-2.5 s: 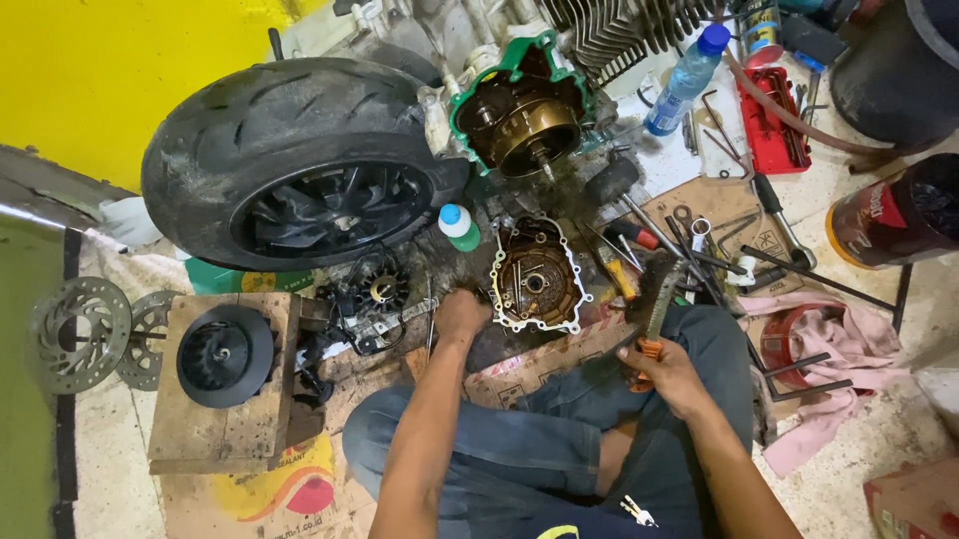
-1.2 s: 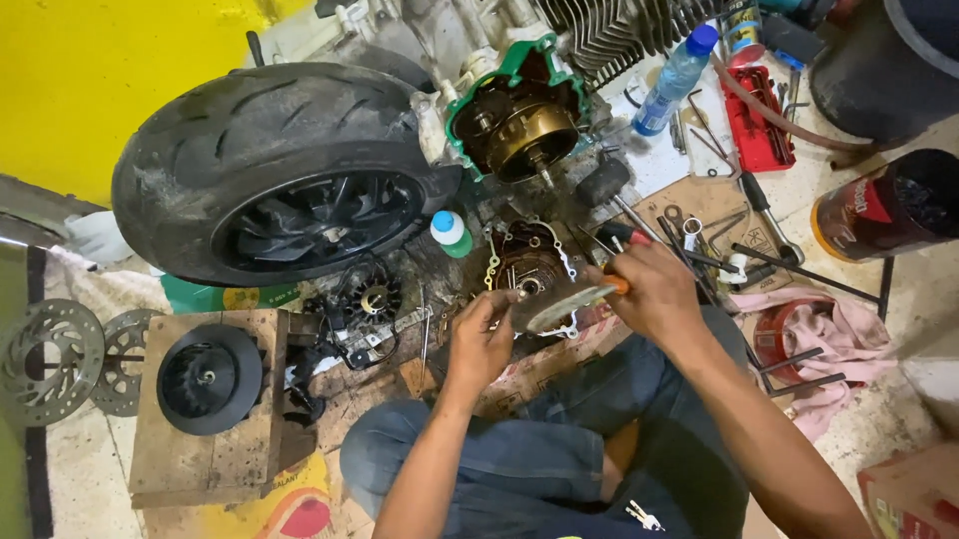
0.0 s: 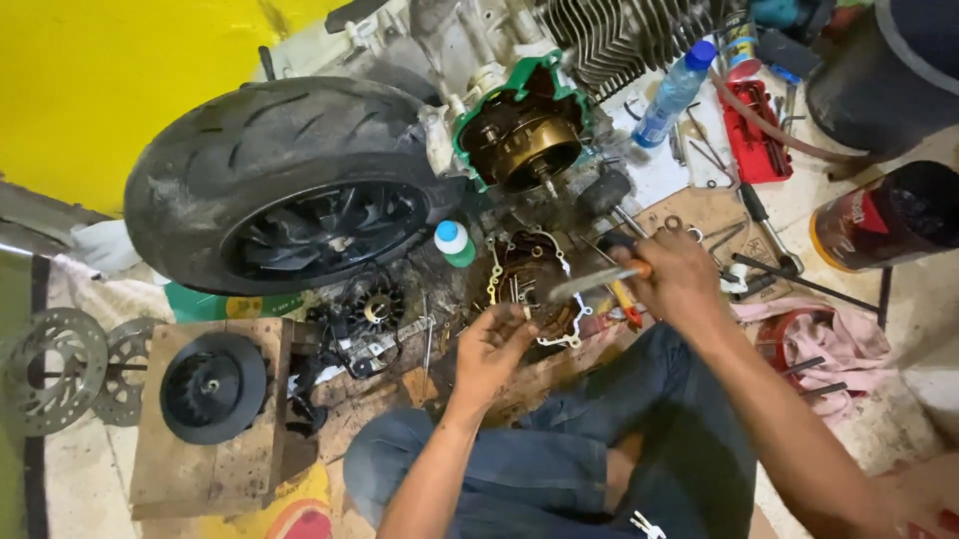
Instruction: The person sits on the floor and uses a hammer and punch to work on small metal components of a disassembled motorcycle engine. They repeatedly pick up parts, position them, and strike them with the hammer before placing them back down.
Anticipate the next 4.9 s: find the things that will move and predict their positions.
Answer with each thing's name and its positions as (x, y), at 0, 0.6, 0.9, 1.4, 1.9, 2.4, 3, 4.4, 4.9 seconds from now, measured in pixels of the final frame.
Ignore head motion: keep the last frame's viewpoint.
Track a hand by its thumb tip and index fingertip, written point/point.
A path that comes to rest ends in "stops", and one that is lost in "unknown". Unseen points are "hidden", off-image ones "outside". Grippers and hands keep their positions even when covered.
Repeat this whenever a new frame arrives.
wire brush with orange handle: (602, 279) (605, 274) (604, 274) (596, 287) (604, 286) (599, 276) (588, 279) (592, 305) (605, 267)
small metal bolt: (526, 311) (527, 309) (526, 311) (535, 318) (528, 310) (529, 313) (530, 320) (510, 331) hidden
left hand: (537, 328)/(525, 317) (534, 329)/(525, 315) (536, 329)/(527, 314) (544, 328)/(531, 315) (545, 325)/(529, 315) (545, 328)/(525, 321) (549, 338)/(531, 328) (539, 322)/(531, 323) (511, 311)/(498, 309)
right hand: (626, 262)/(642, 265) (631, 270)/(646, 263) (633, 269)/(645, 264) (622, 277)/(633, 275) (628, 279)/(639, 271) (632, 275)/(646, 265) (627, 274)/(638, 268) (619, 286)/(632, 281) (628, 268)/(644, 266)

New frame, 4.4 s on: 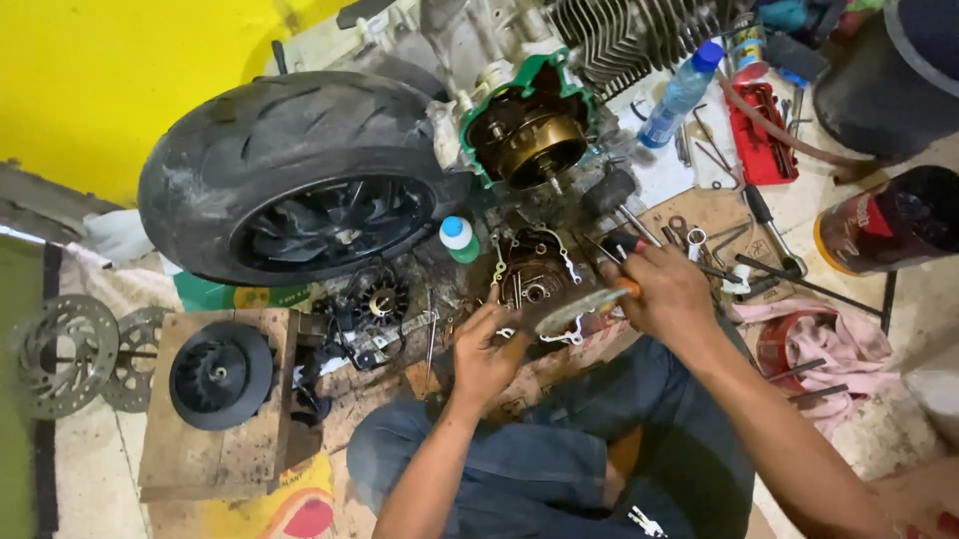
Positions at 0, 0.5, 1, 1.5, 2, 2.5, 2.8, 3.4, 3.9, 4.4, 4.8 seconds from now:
wire brush with orange handle: (590, 302) (603, 266) (680, 298) (680, 291) (683, 290) (618, 276) (616, 288) (574, 299) (589, 278) (571, 271) (585, 287)
small metal bolt: hidden hidden hidden hidden hidden (480, 311) (523, 301) (507, 325) (511, 319) (501, 329) (503, 333)
left hand: (538, 318)/(529, 319) (510, 309)/(498, 307) (520, 287)/(501, 293) (427, 345)/(426, 334) (438, 321)/(438, 337) (485, 323)/(478, 306) (528, 315)/(523, 301) (521, 320)/(513, 313) (521, 331)/(510, 324) (513, 344)/(499, 336) (517, 346)/(499, 336)
right hand: (617, 284)/(629, 279) (626, 266)/(642, 264) (624, 300)/(631, 308) (627, 286)/(636, 296) (622, 295)/(630, 294) (624, 308)/(622, 311) (630, 291)/(634, 278) (601, 294)/(603, 274) (612, 275)/(620, 262) (606, 258)/(615, 245) (614, 270)/(619, 257)

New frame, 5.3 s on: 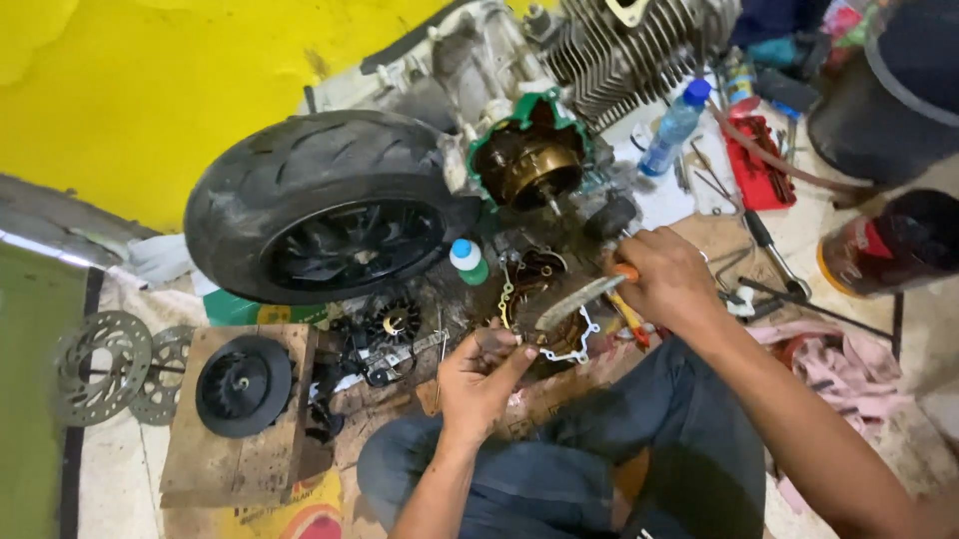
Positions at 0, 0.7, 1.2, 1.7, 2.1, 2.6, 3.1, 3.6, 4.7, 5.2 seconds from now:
wire brush with orange handle: (587, 293) (610, 257) (628, 268) (601, 300) (599, 303) (607, 271) (596, 280) (588, 290) (599, 292) (606, 268)
small metal bolt: (518, 340) (533, 320) (542, 312) (529, 320) (529, 318) (530, 323) (528, 319) (518, 331) (526, 323) (523, 324)
left hand: (531, 354)/(515, 348) (547, 336)/(527, 329) (544, 341)/(541, 318) (541, 332)/(533, 319) (540, 331)/(528, 321) (534, 339)/(524, 326) (537, 338)/(525, 321) (535, 336)/(521, 326) (534, 338)/(524, 330) (533, 345)/(526, 333)
right hand: (616, 277)/(627, 267) (562, 313)/(556, 304) (552, 319)/(544, 306) (616, 274)/(631, 277) (629, 280)/(634, 272) (647, 250)/(655, 257) (625, 245)/(643, 259) (628, 265)/(636, 262) (638, 274)/(644, 263) (641, 260)/(646, 248)

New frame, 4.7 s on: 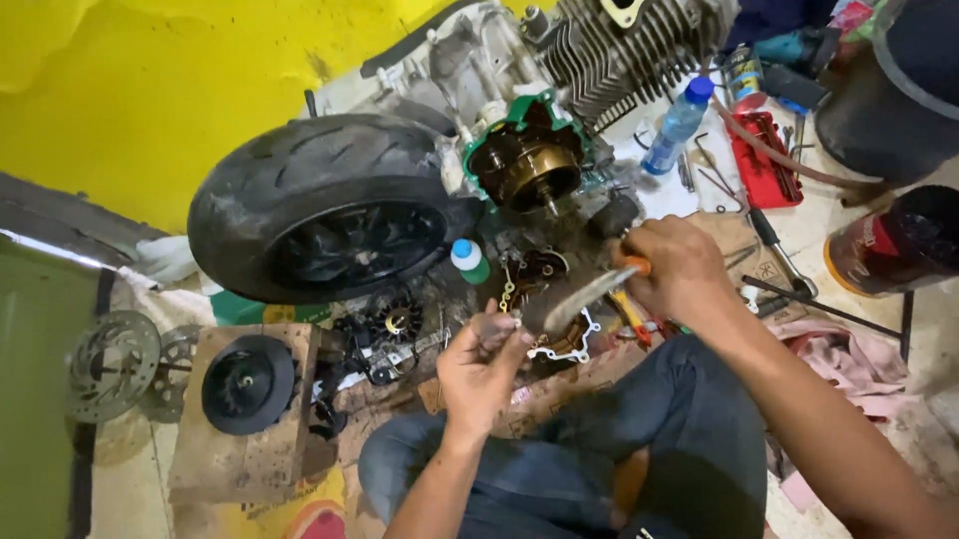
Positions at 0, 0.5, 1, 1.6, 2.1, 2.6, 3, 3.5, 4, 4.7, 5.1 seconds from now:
wire brush with orange handle: (590, 290) (597, 267) (586, 273) (589, 277) (589, 296) (613, 282) (612, 315) (597, 310) (605, 300) (584, 315) (625, 263)
small metal bolt: (515, 322) (512, 322) (512, 314) (510, 321) (512, 331) (518, 338) (519, 337) (511, 350) (514, 347) (504, 336) (496, 313)
left hand: (524, 336)/(513, 329) (523, 344)/(515, 331) (517, 333)/(513, 312) (512, 338)/(516, 320) (515, 342)/(521, 325) (511, 354)/(520, 335) (521, 351)/(524, 338) (508, 352)/(508, 355) (514, 353)/(507, 339) (512, 354)/(503, 342) (508, 325)/(494, 320)
right hand: (628, 272)/(634, 260) (631, 257)/(636, 245) (622, 239)/(632, 245) (617, 225)/(649, 251) (620, 245)/(633, 252) (643, 231)/(666, 247) (622, 249)/(656, 273) (616, 258)/(646, 275) (619, 262)/(652, 281) (593, 282)/(624, 298) (642, 281)/(642, 269)

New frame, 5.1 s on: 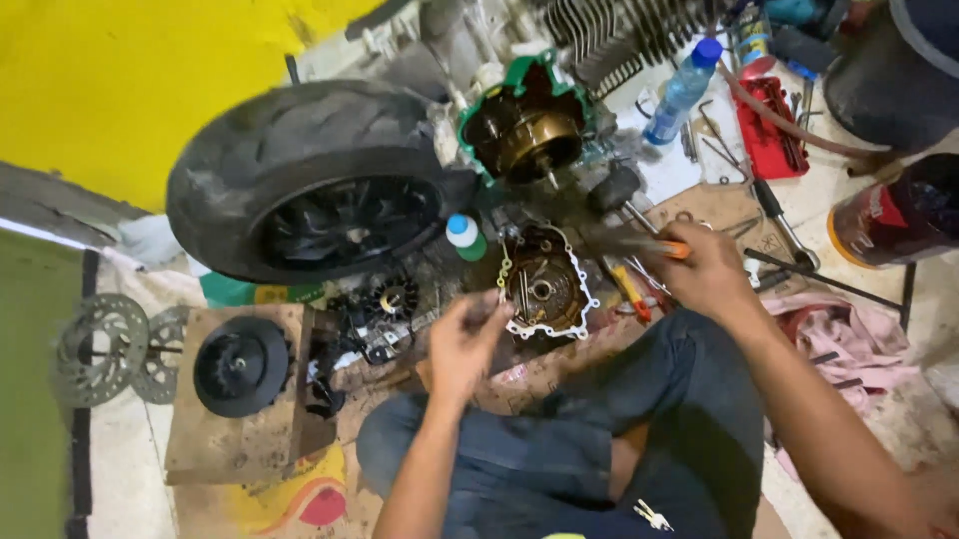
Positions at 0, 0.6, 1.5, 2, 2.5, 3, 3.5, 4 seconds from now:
wire brush with orange handle: (637, 247) (683, 320) (688, 316) (680, 319) (634, 331) (599, 333) (583, 330) (604, 314)
small metal bolt: hidden hidden hidden hidden (500, 305) (528, 326) (516, 316) (515, 321)
left hand: (514, 310)/(500, 305) (490, 287)/(479, 292) (463, 333)/(463, 343) (463, 320)/(464, 316) (502, 321)/(493, 305) (521, 334)/(513, 328) (512, 322)/(522, 320) (513, 328)/(521, 324)
right hand: (654, 265)/(654, 253) (639, 340)/(639, 353) (643, 340)/(647, 353) (634, 339)/(634, 345) (629, 363)/(616, 344) (618, 331)/(626, 322) (607, 310)/(613, 302) (632, 295)/(637, 292)

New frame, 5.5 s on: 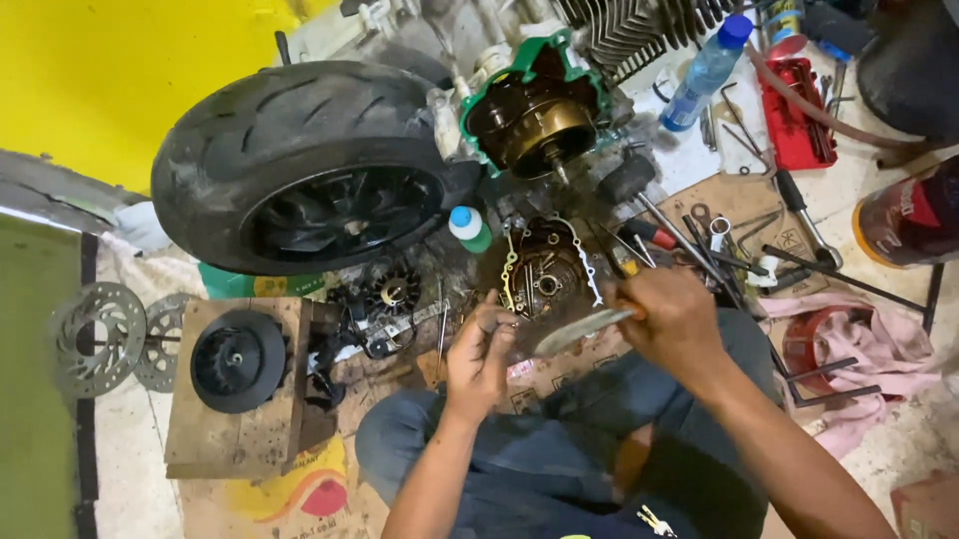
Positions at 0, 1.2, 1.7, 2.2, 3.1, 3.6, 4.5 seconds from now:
wire brush with orange handle: (587, 325) (698, 264) (702, 272) (705, 269) (635, 315) (620, 330) (627, 301)
small metal bolt: hidden hidden hidden hidden (518, 333) (534, 339) (541, 333)
left hand: (509, 326)/(517, 321) (533, 308)/(531, 304) (455, 329)/(455, 327) (485, 311)/(485, 324) (534, 346)/(518, 327) (541, 356)/(531, 343) (541, 355)/(543, 340)
right hand: (617, 302)/(623, 298) (658, 299)/(666, 304) (667, 306)/(668, 310) (663, 306)/(668, 316) (631, 320)/(631, 319) (631, 316)/(642, 308) (650, 270)/(669, 276)

